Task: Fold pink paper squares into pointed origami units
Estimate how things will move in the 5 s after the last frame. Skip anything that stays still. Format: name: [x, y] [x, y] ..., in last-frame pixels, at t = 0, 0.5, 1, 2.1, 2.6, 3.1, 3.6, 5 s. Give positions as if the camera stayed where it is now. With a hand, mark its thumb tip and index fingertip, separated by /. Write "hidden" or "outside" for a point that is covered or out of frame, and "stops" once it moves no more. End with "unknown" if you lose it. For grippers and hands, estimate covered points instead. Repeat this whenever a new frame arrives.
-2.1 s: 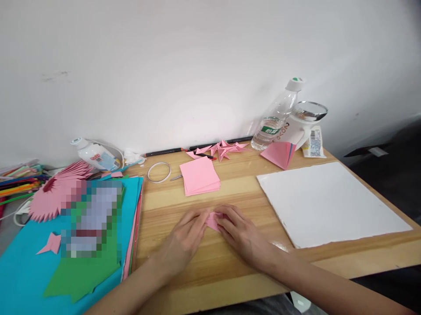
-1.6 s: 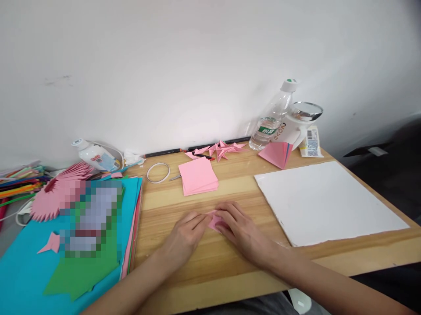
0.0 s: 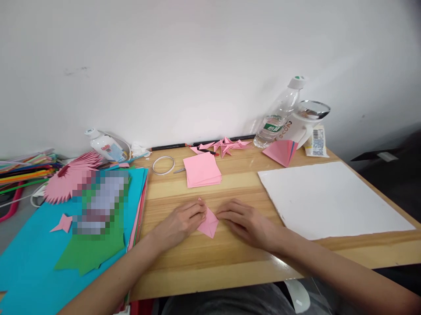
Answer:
pink folded origami paper: [209, 223] [208, 224] [209, 223] [210, 223] [209, 221] [211, 219] [211, 194] [205, 198]
left hand: [203, 221]/[207, 218] [206, 222]/[213, 219] [206, 226]/[213, 221] [207, 236]/[216, 227] [207, 237]/[213, 225] [205, 229]/[211, 212] [207, 209]/[200, 219] [203, 195]/[201, 190]
right hand: [228, 223]/[217, 222] [221, 227]/[217, 229] [226, 231]/[217, 229] [204, 203]/[208, 205] [219, 217]/[221, 224] [214, 221]/[218, 213] [209, 193]/[210, 185] [207, 195]/[206, 190]

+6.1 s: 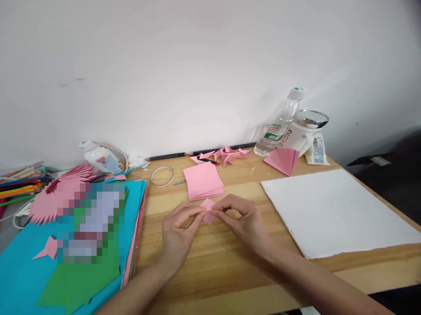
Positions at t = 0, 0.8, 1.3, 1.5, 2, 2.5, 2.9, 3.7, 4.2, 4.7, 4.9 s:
pink folded origami paper: [209, 211] [210, 220] [212, 221] [212, 222] [212, 226] [211, 223] [209, 222] [208, 223] [206, 220] [206, 223] [206, 224]
left hand: [205, 213]/[209, 213] [207, 214]/[200, 206] [209, 214]/[207, 218] [209, 216]/[205, 226] [210, 213]/[204, 223] [211, 215]/[217, 218] [210, 218]/[216, 214] [210, 217]/[215, 213] [209, 217]/[213, 215] [213, 218]/[214, 224] [213, 220]/[214, 225]
right hand: [213, 212]/[215, 217] [211, 214]/[209, 214] [212, 213]/[210, 216] [212, 215]/[210, 219] [210, 216]/[206, 205] [214, 213]/[214, 205] [215, 214]/[215, 210] [215, 216]/[215, 214] [215, 214]/[215, 209] [221, 216]/[216, 218] [213, 219]/[212, 213]

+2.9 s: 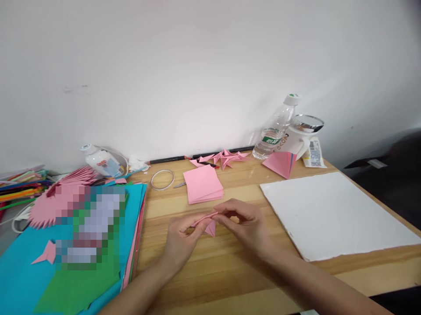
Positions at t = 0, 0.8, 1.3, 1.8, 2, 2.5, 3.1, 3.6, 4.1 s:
pink folded origami paper: [209, 224] [208, 225] [206, 222] [206, 225] [206, 226] [208, 227] [205, 219] [207, 211] [203, 212]
left hand: [210, 221]/[216, 217] [210, 220]/[215, 216] [209, 220]/[213, 218] [213, 220]/[214, 226] [213, 222]/[214, 227] [218, 223]/[217, 233] [198, 219]/[213, 212] [206, 212]/[208, 213] [208, 212]/[208, 220]
right hand: [215, 217]/[215, 212] [215, 219]/[215, 216] [215, 216]/[215, 212] [221, 218]/[216, 221] [213, 221]/[212, 216] [215, 216]/[214, 220] [211, 217]/[215, 219] [213, 213]/[214, 211] [212, 214]/[214, 213]

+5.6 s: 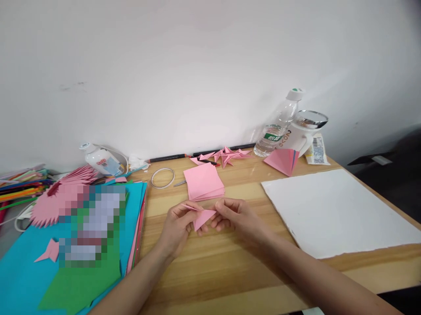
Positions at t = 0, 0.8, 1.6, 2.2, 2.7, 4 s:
pink folded origami paper: [203, 216] [203, 219] [203, 216] [199, 219] [197, 216] [212, 212]
left hand: [204, 214]/[202, 213] [204, 220]/[203, 220] [213, 217]/[209, 210] [209, 214]/[203, 202] [206, 211]/[199, 201] [206, 207]/[211, 214]
right hand: [216, 205]/[211, 216] [214, 207]/[214, 226] [209, 216]/[214, 224] [205, 220]/[213, 230] [205, 224]/[209, 227] [213, 212]/[214, 216]

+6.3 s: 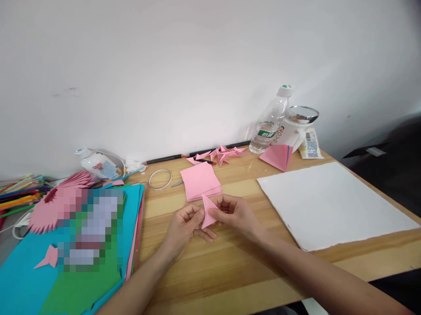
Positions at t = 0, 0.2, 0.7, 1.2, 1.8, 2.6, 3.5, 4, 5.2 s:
pink folded origami paper: [209, 212] [209, 217] [208, 223] [212, 202] [210, 202] [217, 203] [215, 207] [209, 202] [209, 211]
left hand: [209, 212]/[208, 218] [211, 217]/[207, 221] [210, 219]/[206, 225] [209, 213]/[209, 222] [210, 212]/[208, 224] [210, 215]/[209, 225] [216, 221]/[207, 231] [212, 215]/[207, 214] [206, 213]/[206, 214]
right hand: [209, 211]/[213, 214] [209, 214]/[212, 216] [207, 217]/[207, 221] [213, 201]/[215, 205] [211, 206]/[211, 213] [211, 216]/[207, 206] [208, 220]/[216, 218] [211, 204]/[212, 205] [207, 213]/[204, 214]

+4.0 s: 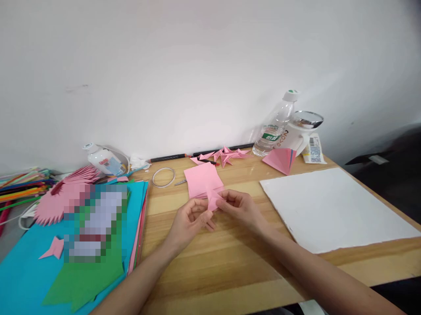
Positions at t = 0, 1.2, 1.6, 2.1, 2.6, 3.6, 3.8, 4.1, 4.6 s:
pink folded origami paper: [212, 200] [212, 209] [214, 210] [213, 207] [210, 211] [211, 204] [215, 206] [210, 202] [210, 204]
left hand: [216, 213]/[210, 212] [209, 211]/[209, 212] [207, 212]/[205, 214] [209, 211]/[206, 213] [206, 214]/[206, 216] [211, 211]/[212, 210] [213, 214]/[212, 208] [207, 210]/[205, 207] [206, 210]/[204, 209]
right hand: [215, 202]/[215, 203] [210, 212]/[208, 212] [210, 214]/[208, 208] [213, 206]/[210, 208] [210, 213]/[205, 208] [213, 206]/[212, 201] [215, 203]/[215, 195] [213, 207]/[212, 209] [211, 212]/[211, 203]

